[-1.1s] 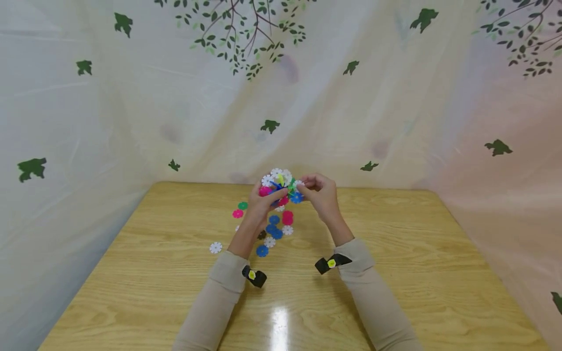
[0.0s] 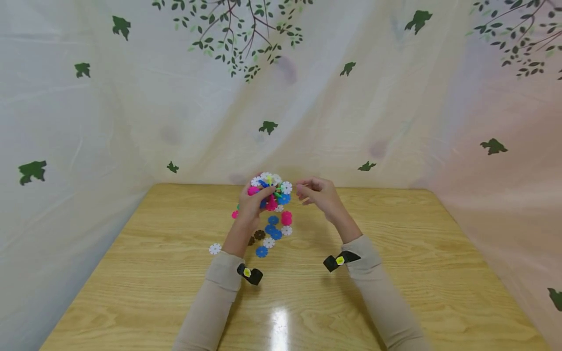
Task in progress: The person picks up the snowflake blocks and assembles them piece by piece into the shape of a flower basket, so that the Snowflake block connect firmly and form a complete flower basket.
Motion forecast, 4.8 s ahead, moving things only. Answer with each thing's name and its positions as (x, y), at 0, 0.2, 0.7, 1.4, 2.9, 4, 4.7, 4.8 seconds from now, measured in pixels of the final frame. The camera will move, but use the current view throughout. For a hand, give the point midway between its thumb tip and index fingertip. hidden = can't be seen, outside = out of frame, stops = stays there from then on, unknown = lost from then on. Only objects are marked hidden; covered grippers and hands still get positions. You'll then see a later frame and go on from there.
multicolored snowflake block flower basket: (270, 191) (270, 191) (277, 194) (282, 197) (284, 202) (281, 193) (276, 195) (275, 195)
white snowflake block: (286, 187) (286, 187) (293, 195) (298, 201) (299, 205) (299, 201) (291, 202) (290, 201)
white snowflake block: (287, 230) (287, 230) (287, 230) (303, 233) (298, 193) (299, 189) (292, 190) (292, 189)
left hand: (270, 180) (270, 180) (278, 184) (284, 188) (285, 190) (284, 184) (277, 186) (275, 186)
right hand: (297, 186) (298, 198) (290, 229) (303, 233) (300, 190) (302, 187) stops

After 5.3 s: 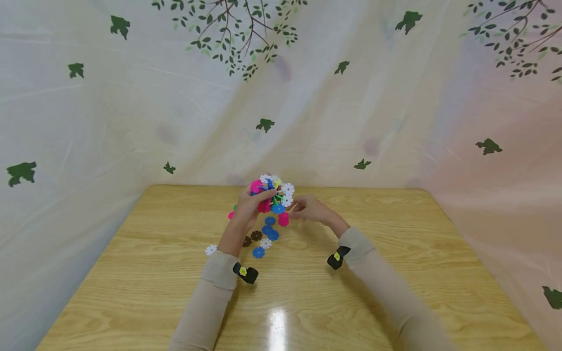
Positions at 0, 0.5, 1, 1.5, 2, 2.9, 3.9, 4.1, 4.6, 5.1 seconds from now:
multicolored snowflake block flower basket: (272, 193) (277, 199) (277, 200) (279, 204) (279, 204) (279, 205) (278, 195) (275, 196) (272, 195) (270, 192)
white snowflake block: (286, 201) (289, 208) (290, 210) (291, 214) hidden hidden hidden hidden hidden hidden
white snowflake block: (288, 189) (292, 197) (292, 199) (295, 204) hidden hidden hidden hidden hidden hidden
pink snowflake block: (284, 221) (284, 221) (293, 219) (300, 191) (294, 191) (292, 192) (294, 188) (291, 189) (287, 189) (285, 186)
left hand: (273, 185) (278, 191) (279, 191) (281, 197) (281, 196) (282, 197) (281, 191) (278, 191) (274, 187) (270, 181)
right hand: (289, 213) (283, 213) (297, 217) (302, 189) (296, 188) (293, 189) (296, 187) (293, 190) (292, 187) (299, 189)

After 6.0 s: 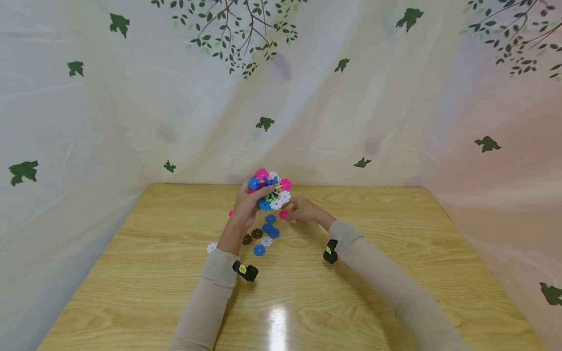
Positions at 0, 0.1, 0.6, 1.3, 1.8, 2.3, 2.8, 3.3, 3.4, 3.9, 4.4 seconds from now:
multicolored snowflake block flower basket: (270, 190) (270, 189) (270, 190) (272, 192) (283, 198) (285, 201) (284, 200) (282, 199) (281, 199) (282, 187) (278, 189)
pink snowflake block: (285, 184) (285, 184) (285, 185) (287, 188) (299, 196) (301, 201) (298, 199) (298, 198) (298, 198) hidden hidden
pink snowflake block: (284, 214) (284, 214) (292, 224) (307, 213) (305, 188) (298, 187) (294, 187) (293, 187) (292, 188) (296, 180) (292, 182)
left hand: (269, 178) (268, 178) (269, 178) (270, 181) (283, 187) (286, 190) (284, 189) (284, 187) (283, 187) (279, 181) (276, 182)
right hand: (285, 214) (284, 215) (293, 225) (306, 208) (307, 185) (300, 185) (296, 185) (294, 185) (293, 185) (299, 177) (294, 180)

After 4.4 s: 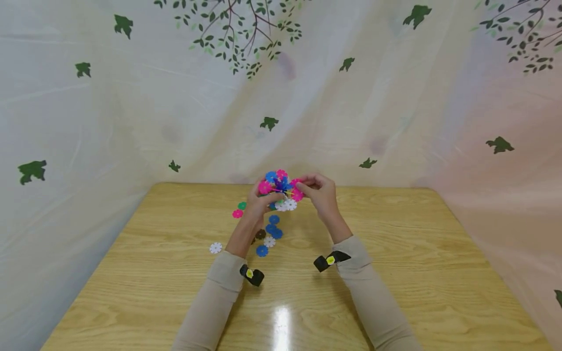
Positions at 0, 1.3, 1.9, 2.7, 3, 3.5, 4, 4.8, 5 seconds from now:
multicolored snowflake block flower basket: (282, 190) (275, 192) (274, 192) (281, 196) (285, 200) stops
pink snowflake block: (296, 184) (289, 185) (289, 185) (296, 190) (300, 196) hidden hidden hidden hidden
blue snowflake block: (277, 234) (277, 234) (280, 235) (306, 218) (310, 193) (301, 185) (296, 189) stops
left hand: (280, 183) (271, 183) (271, 184) (277, 188) (281, 190) (287, 195) stops
right hand: (298, 181) (283, 231) (279, 238) (304, 217) (309, 189) (303, 181) (299, 184) stops

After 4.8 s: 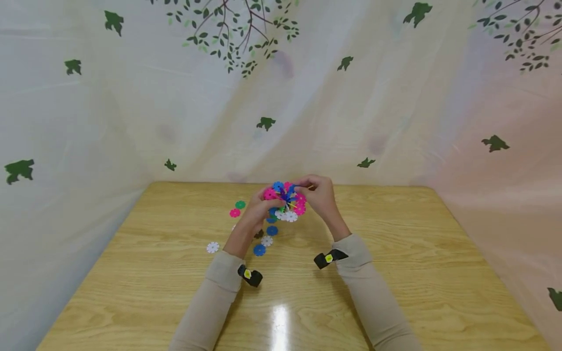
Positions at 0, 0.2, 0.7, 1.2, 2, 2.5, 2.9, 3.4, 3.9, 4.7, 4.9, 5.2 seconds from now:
multicolored snowflake block flower basket: (285, 201) (286, 202) (285, 204) (278, 192) (277, 191) (270, 189) (267, 189) (269, 188) (269, 188) (276, 195) (277, 195) (280, 199)
blue snowflake block: (292, 189) (292, 191) (293, 195) (294, 188) (293, 188) (284, 184) (280, 181) (282, 181) (283, 182) (290, 192) (291, 194) (294, 197)
blue snowflake block: (272, 231) (272, 231) (272, 231) (272, 231) (272, 231) (272, 231) (272, 231) (270, 231) (284, 232) (301, 185) (301, 182) (295, 185)
left hand: (285, 194) (285, 195) (285, 195) (277, 184) (271, 181) (262, 179) (258, 180) (260, 179) (261, 180) (268, 184) (270, 185) (273, 186)
right hand: (295, 185) (295, 186) (295, 189) (297, 186) (293, 187) (291, 210) (281, 230) (271, 231) (283, 233) (302, 184) (301, 179) (294, 181)

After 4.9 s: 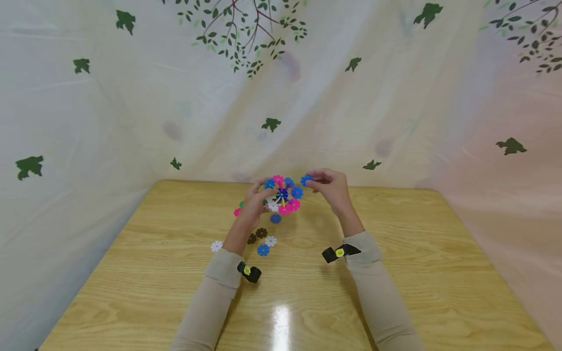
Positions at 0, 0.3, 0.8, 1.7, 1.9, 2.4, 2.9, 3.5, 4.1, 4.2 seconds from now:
blue snowflake block: (306, 180) (301, 184) (297, 184) (293, 187) (293, 188) (296, 186) (294, 186) (286, 183) (286, 185) (288, 187)
right hand: (306, 178) (300, 180) (298, 181) (293, 185) (293, 185) (296, 182) (295, 183) (292, 197) (279, 240) (275, 243)

